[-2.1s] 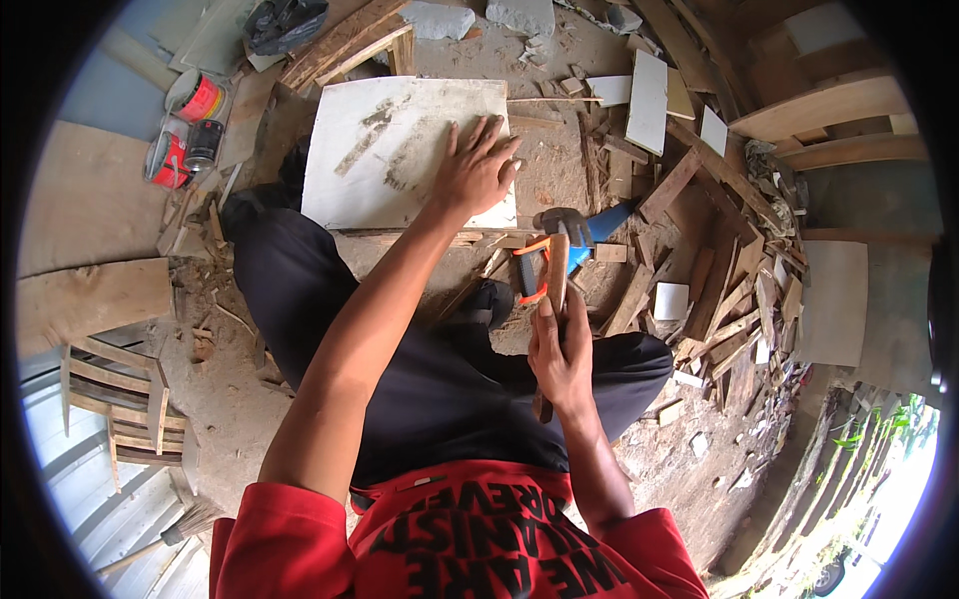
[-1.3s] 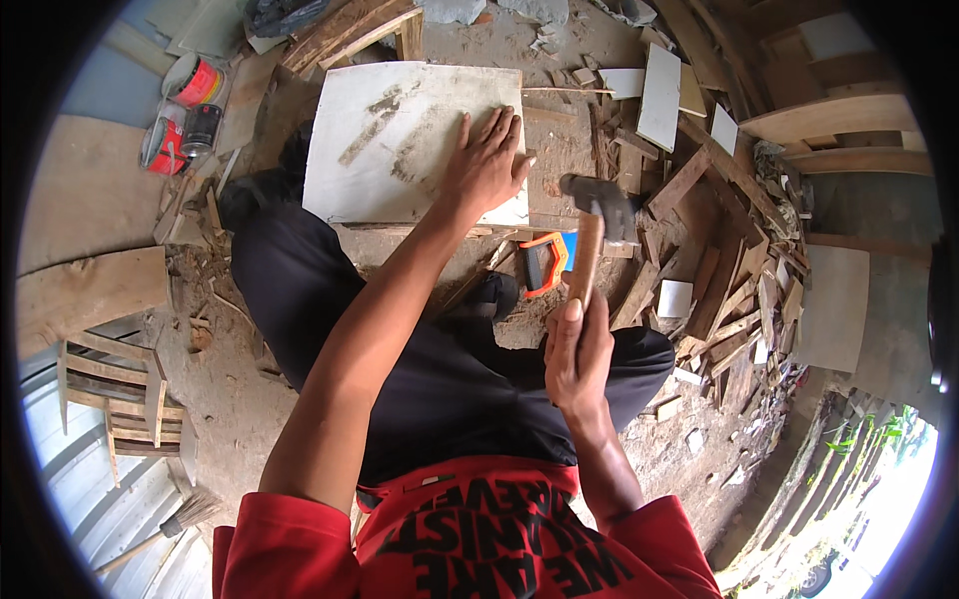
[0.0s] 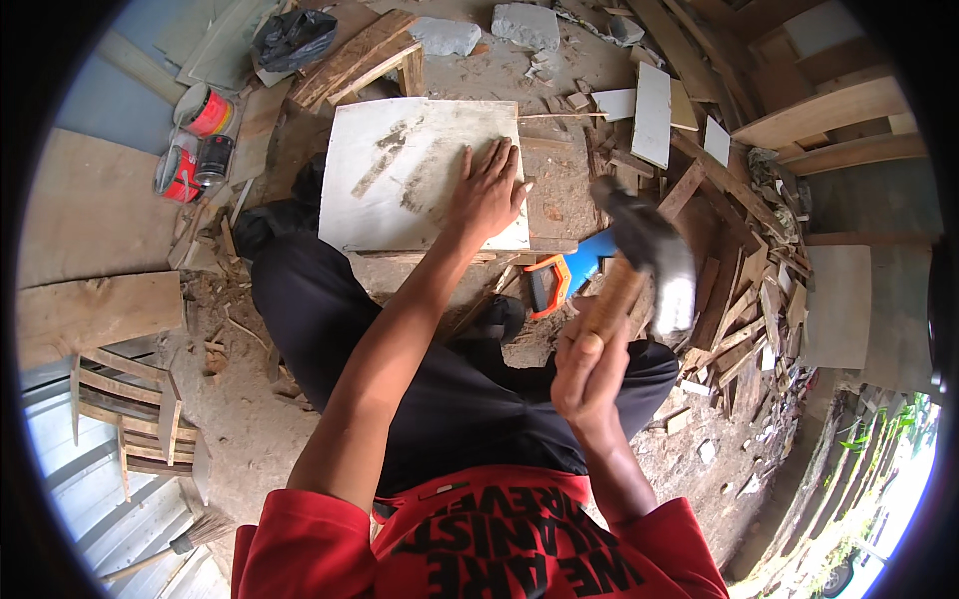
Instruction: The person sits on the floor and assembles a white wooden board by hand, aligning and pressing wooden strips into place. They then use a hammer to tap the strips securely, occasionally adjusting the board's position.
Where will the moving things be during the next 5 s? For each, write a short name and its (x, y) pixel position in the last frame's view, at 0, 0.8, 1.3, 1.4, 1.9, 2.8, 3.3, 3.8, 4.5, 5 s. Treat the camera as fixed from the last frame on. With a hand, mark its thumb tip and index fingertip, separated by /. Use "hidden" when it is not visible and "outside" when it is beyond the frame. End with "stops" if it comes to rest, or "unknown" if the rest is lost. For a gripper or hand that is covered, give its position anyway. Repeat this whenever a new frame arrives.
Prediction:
claw hammer with wooden handle: (622, 285) (537, 294) (587, 277) (549, 285) (604, 281) (608, 275) (595, 281) (585, 272) (589, 291) (584, 301)
left hand: (526, 184)/(512, 147) (530, 185)/(518, 148) (531, 184)/(517, 148) (532, 182)/(517, 146) (527, 182)/(513, 147) (526, 182)/(513, 146) (522, 180)/(515, 148) (516, 178)/(514, 151) (291, 273)/(296, 272) (285, 241)/(282, 247)
right hand: (581, 328)/(582, 300) (539, 329)/(550, 328) (563, 324)/(565, 317) (550, 324)/(557, 324) (571, 321)/(568, 320) (601, 328)/(579, 333) (585, 324)/(569, 334) (583, 304)/(572, 315) (568, 286)/(566, 299) (573, 306)/(574, 319)

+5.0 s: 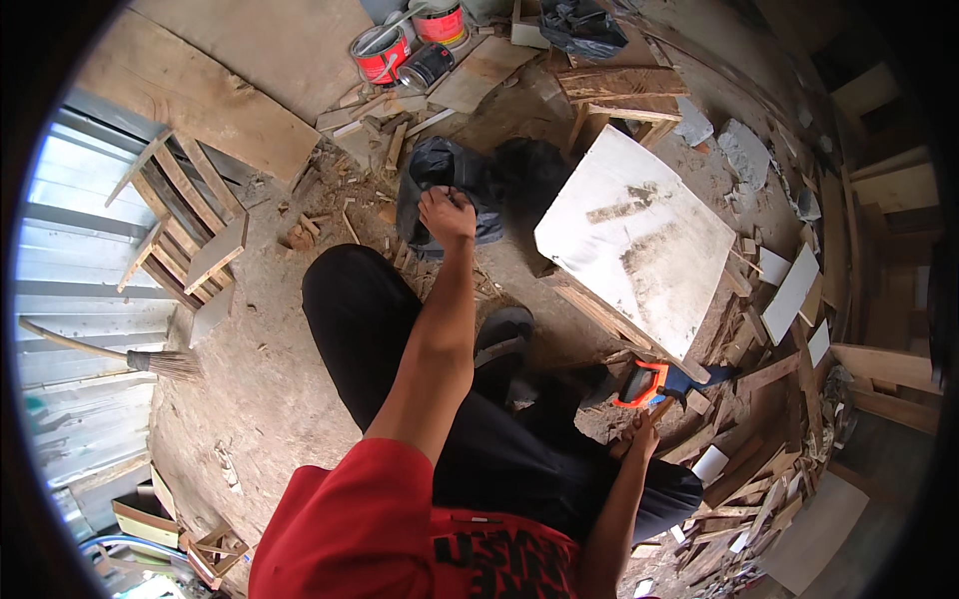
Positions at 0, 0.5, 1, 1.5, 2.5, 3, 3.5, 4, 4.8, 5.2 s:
claw hammer with wooden handle: (658, 410) (664, 401) (660, 406) (657, 398) (702, 433) (694, 407) (663, 381) (687, 400) (689, 415) (692, 421)
left hand: (456, 191)/(447, 193) (506, 200)/(503, 189) (530, 190)/(532, 187) (513, 176)/(511, 170) (570, 261)/(571, 254) (562, 260)/(572, 251) (579, 259)/(590, 256) (624, 354)/(628, 352) (519, 187)/(519, 183) (516, 189)/(520, 185)
right hand: (647, 409)/(641, 419) (647, 407)/(643, 416) (646, 411)/(638, 427) (647, 404)/(639, 413) (699, 418)/(680, 429) (670, 404)/(655, 413) (614, 395)/(616, 405) (637, 400)/(643, 400) (660, 412)/(652, 420) (666, 422)/(659, 430)

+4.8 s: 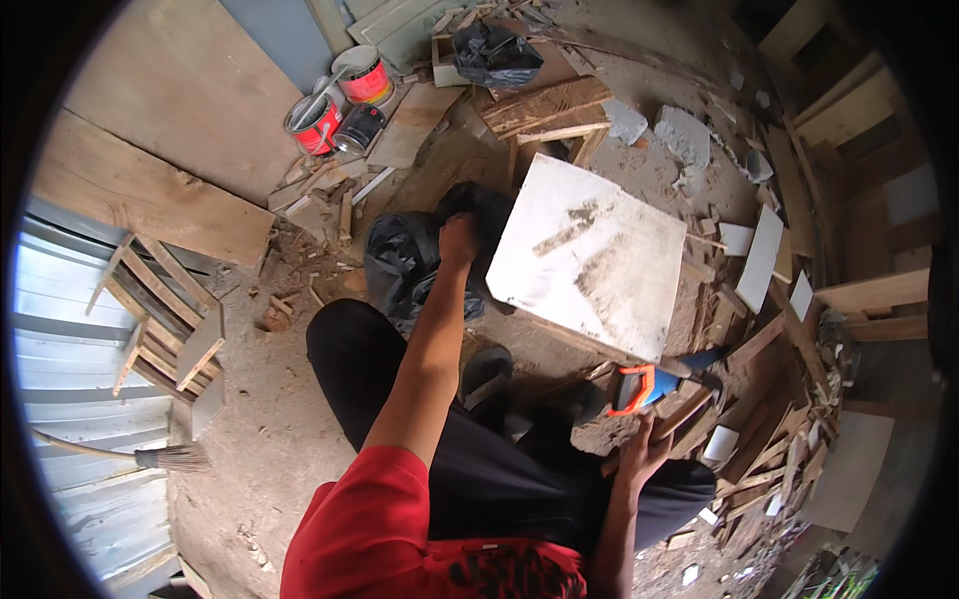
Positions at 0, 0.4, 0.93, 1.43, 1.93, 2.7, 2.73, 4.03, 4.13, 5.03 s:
claw hammer with wooden handle: (682, 412) (686, 417) (678, 412) (671, 413) (671, 422) (606, 380) (594, 372) (559, 339) (554, 342) (564, 330)
small metal nail: hidden hidden (458, 206) (506, 252) (520, 294) (524, 305) stops
left hand: (473, 230)/(472, 225) (471, 231)/(475, 226) (453, 204)/(456, 201) (500, 250)/(502, 235) (521, 296)/(516, 289) (523, 305)/(521, 299) (523, 306)/(520, 301) (526, 307)/(525, 299) stops
right hand: (652, 416)/(647, 424) (659, 424)/(655, 433) (653, 414)/(646, 425) (638, 423)/(632, 429) (639, 429)/(636, 428) (587, 414)/(589, 418) (576, 410)/(582, 414) (555, 383)/(572, 381) (555, 383)/(569, 381) (560, 379)/(579, 377)

